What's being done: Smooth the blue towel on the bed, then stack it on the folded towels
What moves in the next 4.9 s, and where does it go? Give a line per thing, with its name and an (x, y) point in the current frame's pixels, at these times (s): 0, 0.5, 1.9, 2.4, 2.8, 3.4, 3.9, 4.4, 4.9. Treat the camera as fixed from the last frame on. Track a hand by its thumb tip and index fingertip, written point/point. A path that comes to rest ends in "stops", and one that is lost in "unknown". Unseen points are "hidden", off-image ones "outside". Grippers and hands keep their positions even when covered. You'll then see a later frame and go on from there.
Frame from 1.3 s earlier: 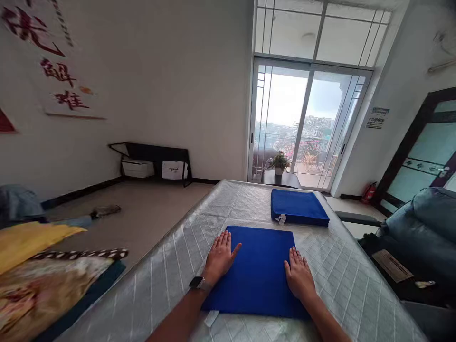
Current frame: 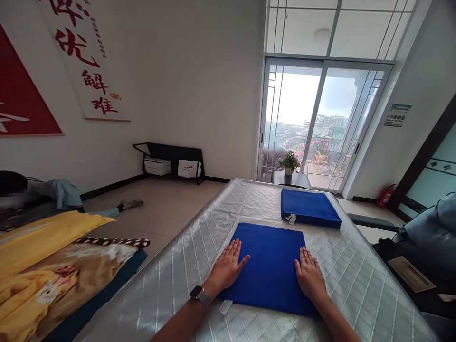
left hand: (248, 260)/(241, 243) (248, 259)/(241, 243) (243, 279)/(236, 257) (286, 311)/(284, 277) (266, 316)/(268, 283) (230, 315)/(231, 284) (229, 309)/(225, 286) (283, 292)/(282, 266) (276, 264)/(272, 246)
right hand: (297, 263)/(301, 251) (298, 279)/(303, 263) (300, 286)/(304, 268) (299, 303)/(303, 283) (299, 302)/(304, 282) (299, 303)/(305, 283) (296, 270)/(299, 255) stops

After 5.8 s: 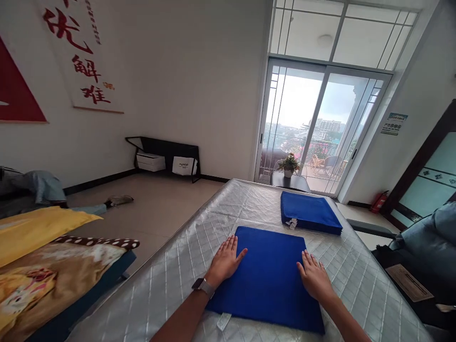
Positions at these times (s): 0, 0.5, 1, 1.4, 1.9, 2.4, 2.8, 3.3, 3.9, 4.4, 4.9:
left hand: (246, 251)/(236, 238) (246, 251)/(236, 238) (260, 252)/(257, 241) (313, 259)/(308, 246) (278, 243)/(271, 232) (255, 235)/(248, 226) unknown
right hand: (300, 270)/(302, 256) (298, 248)/(300, 238) (299, 249)/(301, 238) (304, 254)/(300, 240) (299, 249)/(300, 238) (298, 248)/(300, 238) (300, 247)/(300, 236) (295, 250)/(299, 239) (299, 256)/(299, 242) (299, 255)/(298, 241) (295, 250)/(300, 239)

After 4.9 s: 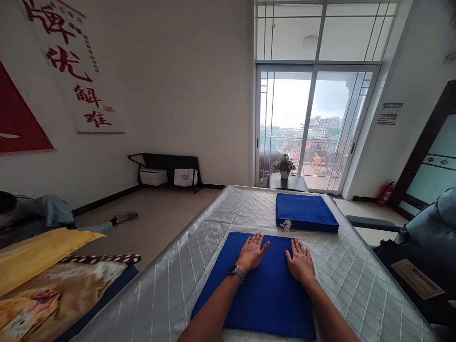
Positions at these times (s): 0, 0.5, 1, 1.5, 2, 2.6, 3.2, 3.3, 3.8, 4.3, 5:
left hand: (269, 245)/(265, 236) (245, 240)/(240, 232) (246, 240)/(240, 232) (244, 240)/(239, 232) (245, 241)/(240, 232) (294, 268)/(292, 251) (252, 258)/(248, 244) (244, 256)/(239, 243) (240, 253)/(235, 241) (240, 253)/(234, 241) (268, 263)/(267, 246)
right hand: (288, 252)/(293, 241) (287, 252)/(292, 240) (286, 252)/(292, 240) (286, 252)/(292, 241) (286, 261)/(293, 250) (292, 266)/(293, 250) (288, 262)/(294, 250) (288, 262)/(294, 250) (285, 262)/(293, 249) (287, 273)/(294, 258) (288, 275)/(295, 260)

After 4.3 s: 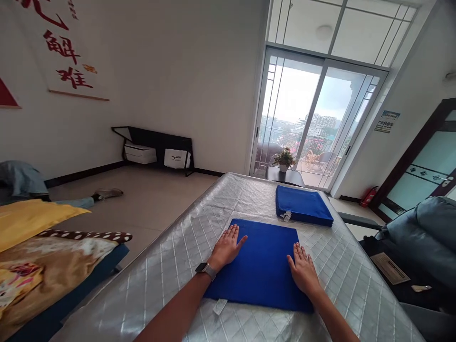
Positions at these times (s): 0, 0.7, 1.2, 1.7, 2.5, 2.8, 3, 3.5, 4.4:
left hand: (246, 239)/(238, 228) (274, 249)/(271, 234) (288, 266)/(283, 249) (243, 250)/(235, 236) (243, 250)/(236, 235) (246, 251)/(239, 233) (271, 265)/(265, 245) (281, 280)/(278, 257) (238, 273)/(231, 252)
right hand: (289, 259)/(295, 246) (291, 261)/(296, 248) (291, 262)/(296, 249) (290, 261)/(295, 248) (292, 273)/(297, 257) (292, 272)/(297, 257) (293, 272)/(297, 257) (294, 273)/(297, 258) (294, 282)/(298, 265)

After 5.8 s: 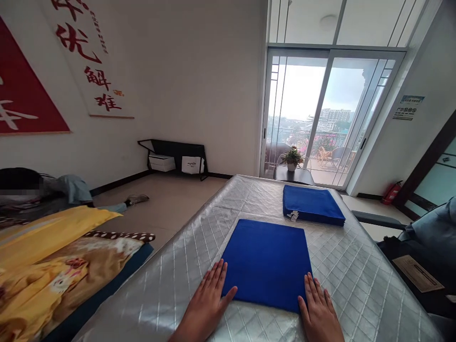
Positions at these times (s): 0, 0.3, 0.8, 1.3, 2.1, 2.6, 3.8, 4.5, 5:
left hand: (234, 292)/(228, 264) (231, 288)/(223, 262) (231, 290)/(222, 261) (303, 279)/(299, 254) (251, 251)/(244, 236) (246, 247)/(239, 233) (307, 245)/(305, 234) (253, 228)/(247, 220) (252, 227)/(246, 219)
right hand: (300, 300)/(304, 279) (300, 299)/(305, 279) (298, 263)/(302, 249) (300, 268)/(298, 254) (299, 265)/(302, 251) (300, 256)/(303, 244) (300, 244)/(299, 232) (298, 240)/(300, 230) (297, 240)/(299, 230)

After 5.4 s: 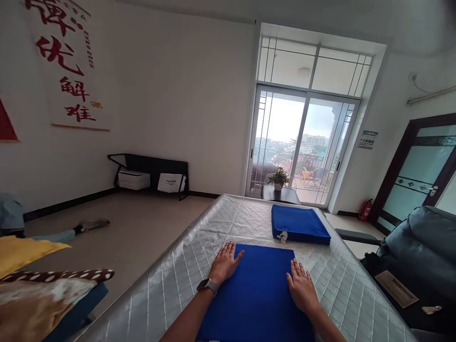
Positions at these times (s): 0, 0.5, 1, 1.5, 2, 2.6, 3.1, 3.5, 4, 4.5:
left hand: (243, 253)/(235, 244) (271, 267)/(266, 253) (267, 281)/(267, 265) (235, 279)/(229, 262) (236, 279)/(229, 262) (287, 321)/(283, 291) (236, 324)/(234, 292) (221, 330)/(217, 295) (221, 330)/(217, 296) (278, 304)/(274, 279)
right hand: (290, 277)/(291, 262) (291, 279)/(293, 265) (293, 280)/(294, 265) (291, 279)/(293, 265) (291, 296)/(294, 279) (293, 308)/(295, 288) (292, 308)/(295, 287) (292, 309)/(295, 288) (288, 276)/(290, 262) (289, 278)/(288, 265)

